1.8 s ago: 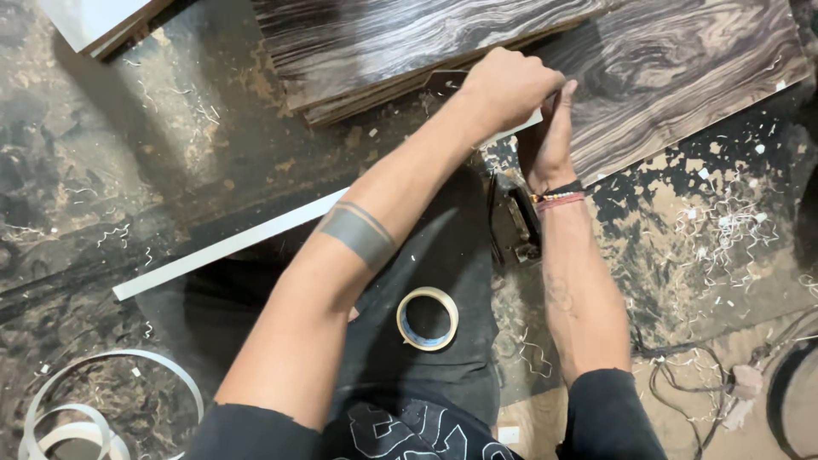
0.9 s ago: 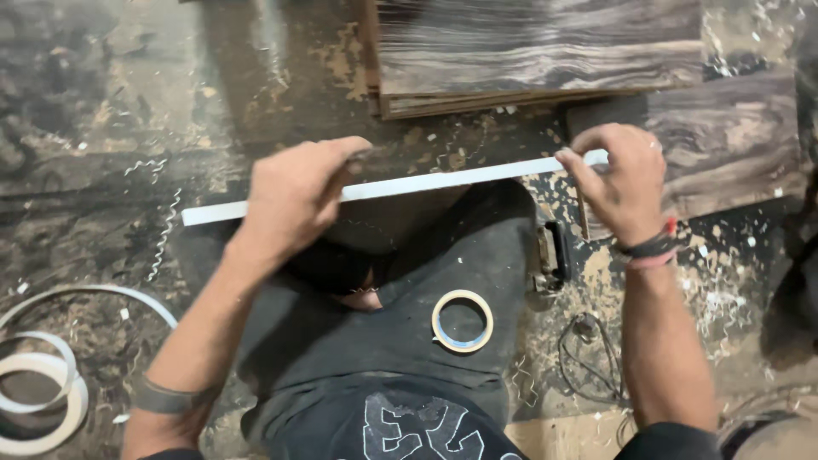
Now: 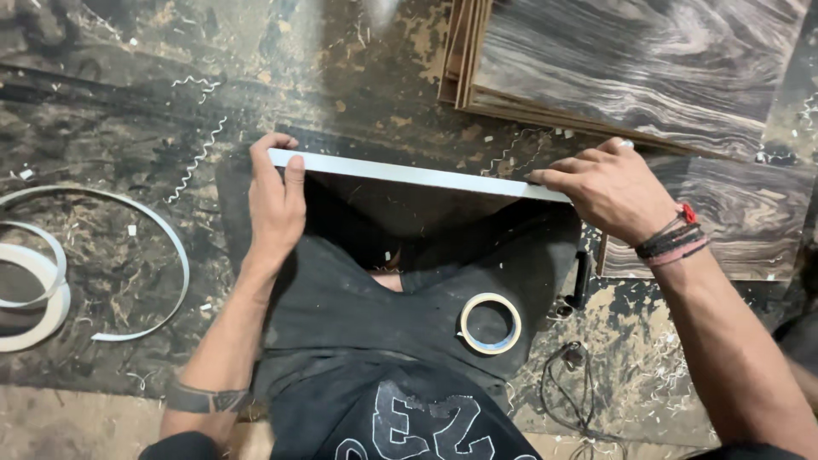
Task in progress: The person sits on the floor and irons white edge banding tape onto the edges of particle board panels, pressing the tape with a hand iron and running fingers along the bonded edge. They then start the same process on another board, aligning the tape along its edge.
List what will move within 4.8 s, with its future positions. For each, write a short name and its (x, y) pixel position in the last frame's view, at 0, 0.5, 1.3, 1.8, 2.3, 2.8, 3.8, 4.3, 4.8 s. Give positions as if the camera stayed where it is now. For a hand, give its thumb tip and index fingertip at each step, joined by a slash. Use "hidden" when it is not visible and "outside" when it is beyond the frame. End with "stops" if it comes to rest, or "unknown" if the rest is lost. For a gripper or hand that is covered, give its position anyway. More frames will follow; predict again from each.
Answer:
wood-grain board with white banded edge: (441, 194) (449, 195) (474, 177) (676, 187) (680, 225) (804, 256) outside hidden hidden
pair of wood-grain particle board panels: (633, 66) (633, 66) (633, 66) (633, 66) (633, 66) (633, 66) (633, 66) (643, 63) (599, 52)
flat slotted metal blade: (537, 180) (345, 144) (450, 145) (618, 167) (588, 207) (743, 239) (539, 268) (548, 274) (548, 274)
left hand: (296, 157)/(284, 138) (306, 156)/(286, 128) (335, 153)/(327, 133) (489, 164)/(488, 140) (451, 188)/(470, 168) (492, 218)/(512, 184) (229, 124)/(233, 107) (208, 195)/(191, 178) (247, 201)/(225, 187)
right hand: (573, 188)/(537, 176) (376, 155)/(356, 148) (456, 182)/(454, 146) (616, 181)/(623, 154) (606, 215)/(599, 195) (750, 250)/(754, 230) (536, 280)/(554, 261) (582, 146)/(616, 91) (562, 139)/(555, 90)

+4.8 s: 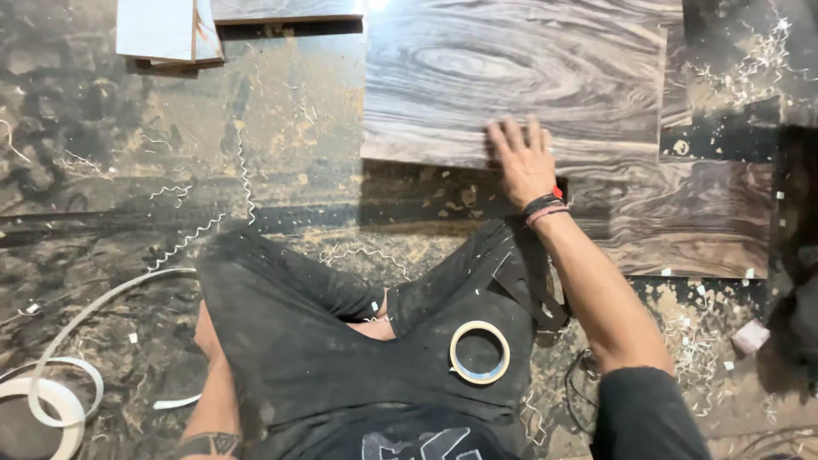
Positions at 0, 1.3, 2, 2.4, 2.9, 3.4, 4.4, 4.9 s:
pair of wood-grain particle board panels: (511, 83) (411, 210) (449, 162) (378, 196) (370, 193) (362, 200) (432, 211) (425, 226)
small masking tape roll: (479, 353) (479, 353) (479, 353) (479, 353) (479, 353) (479, 353) (465, 321) (497, 251)
white edge banding roll with loose strip: (45, 409) (26, 418) stops
left hand: (237, 287)/(215, 278) (328, 272)/(325, 261) (368, 183)/(339, 166) (382, 195)/(374, 178) (316, 191)/(289, 129) (239, 198)/(216, 177) (443, 223)/(445, 191) (414, 231)/(430, 210)
right hand: (508, 162)/(487, 122) (419, 209)/(420, 194) (584, 167)/(598, 137) (532, 185)/(559, 149) (487, 204)/(506, 160) (513, 183)/(516, 179) (483, 333)/(479, 323) (515, 259)/(506, 253)

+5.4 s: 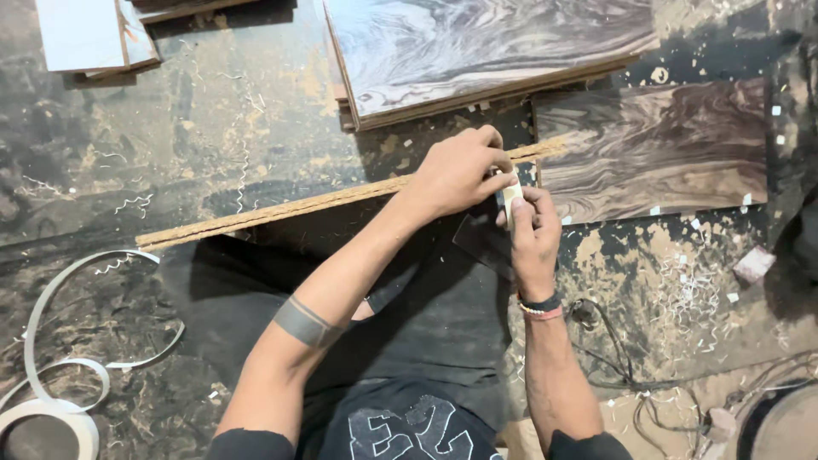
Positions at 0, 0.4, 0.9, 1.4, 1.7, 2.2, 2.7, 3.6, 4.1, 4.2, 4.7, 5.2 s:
pair of wood-grain particle board panels: (358, 199) (357, 205) (351, 205) (343, 165) (343, 166) (349, 169) (348, 181) (406, 178) (396, 187) (407, 190) (429, 183) (420, 176)
small masking tape roll: (510, 201) (519, 196) (509, 187) (502, 148) (501, 153) (455, 201) (486, 198) (383, 225) (330, 248) (318, 253) (304, 256) (301, 245)
left hand: (507, 179)/(503, 172) (525, 157)/(513, 142) (509, 146)/(495, 131) (478, 137)/(495, 112) (505, 134)/(487, 123) (516, 129)/(499, 117) (449, 163)/(444, 142) (351, 207)/(349, 190) (303, 230)/(295, 220) (287, 218)/(281, 209) (298, 205)/(297, 205) (261, 224)/(272, 202)
right hand: (518, 200)/(511, 193) (519, 183)/(515, 186) (513, 169)/(508, 191) (509, 133)/(501, 158) (509, 135)/(498, 158) (482, 140)/(477, 165) (494, 194)/(478, 188) (374, 237)/(366, 229) (311, 246)/(306, 250) (299, 240)/(294, 255) (278, 228)/(285, 261) (282, 215)/(279, 244)

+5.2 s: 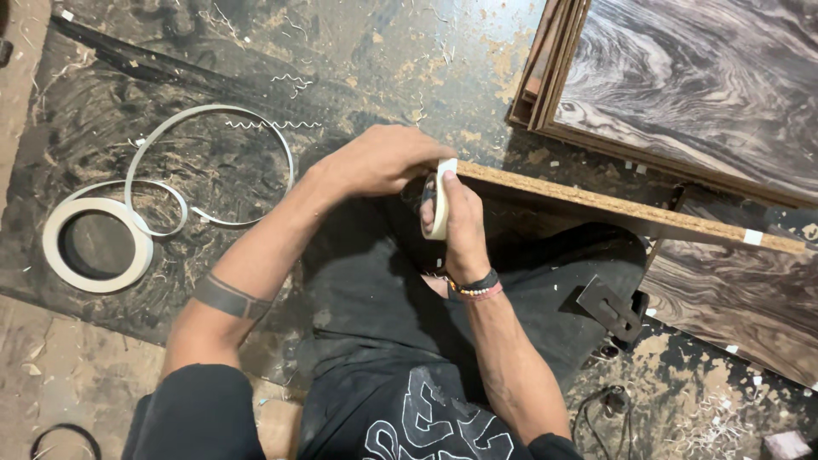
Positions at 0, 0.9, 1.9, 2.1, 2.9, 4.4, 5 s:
pair of wood-grain particle board panels: (601, 212) (590, 208) (580, 209) (583, 214) (582, 201) (533, 182) (524, 191)
small masking tape roll: (436, 206) (423, 211) (524, 346) (527, 364) stops
white edge banding roll with loose strip: (98, 244) (98, 244) (98, 244) (98, 244) (94, 244) (139, 258) (99, 253)
left hand: (424, 170)/(445, 157) (443, 181)/(436, 163) (593, 216)/(592, 206) (597, 221)/(596, 204) (291, 175)/(272, 158) (462, 178)/(487, 142) (346, 127)/(344, 109)
right hand: (452, 174)/(430, 196) (441, 179)/(431, 196) (497, 365)/(510, 361) (490, 392)/(509, 377) (618, 216)/(635, 203) (695, 236)/(710, 219) (725, 249)/(734, 234)

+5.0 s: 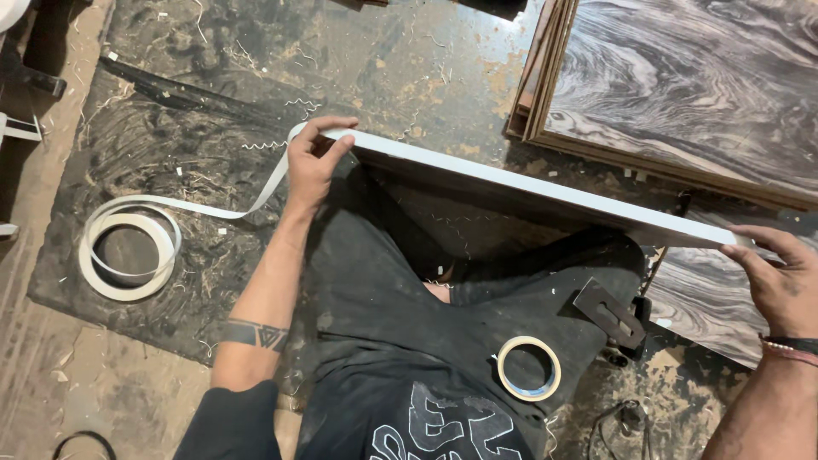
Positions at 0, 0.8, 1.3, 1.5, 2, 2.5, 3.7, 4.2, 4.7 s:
white edge banding roll with loose strip: (129, 250) (254, 250) (308, 235) (304, 238) (280, 242) (270, 253) (248, 245) (224, 255) (235, 251)
metal hand iron with black handle: (629, 332) (629, 332) (629, 332) (628, 330) (656, 333) (812, 268) (784, 241) (653, 204) (712, 216)
left hand: (350, 140)/(347, 123) (668, 235)/(688, 218) (676, 235)/(684, 228) (678, 237)/(682, 229) (687, 237)/(689, 228) (691, 235)/(698, 227) (573, 206)/(569, 201) (547, 200)/(542, 194) (514, 190)/(514, 182)
right hand: (725, 247)/(733, 232) (710, 244)/(718, 228) (672, 296)/(675, 295) (632, 306)/(633, 308) (677, 312)/(668, 318) outside (817, 200)/outside (656, 160)/(670, 158) (726, 183)/(738, 166)

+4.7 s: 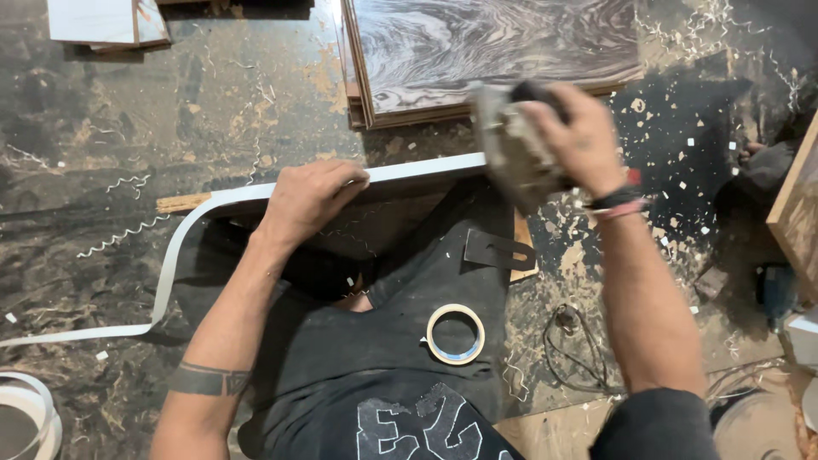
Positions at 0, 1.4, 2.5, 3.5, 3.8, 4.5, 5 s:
pair of wood-grain particle board panels: (377, 185) (358, 191) (312, 209) (286, 211) (300, 217) (321, 210) (324, 208)
white edge banding roll with loose strip: (23, 419) (14, 425) outside outside outside outside outside
metal hand iron with black handle: (521, 143) (559, 136) (205, 188) (293, 186) (135, 216) (117, 226) (112, 229)
left hand: (362, 186)/(359, 179) (286, 198)/(280, 193) (188, 208)/(181, 191) (188, 207)/(180, 192) (162, 197)/(166, 187) (189, 186)/(193, 184) (178, 204)/(182, 200)
right hand: (527, 106)/(532, 87) (583, 96)/(583, 88) (234, 123)/(257, 113) (347, 124)/(361, 126) (174, 141)/(194, 125) (168, 134)/(191, 132) (167, 136)/(183, 134)

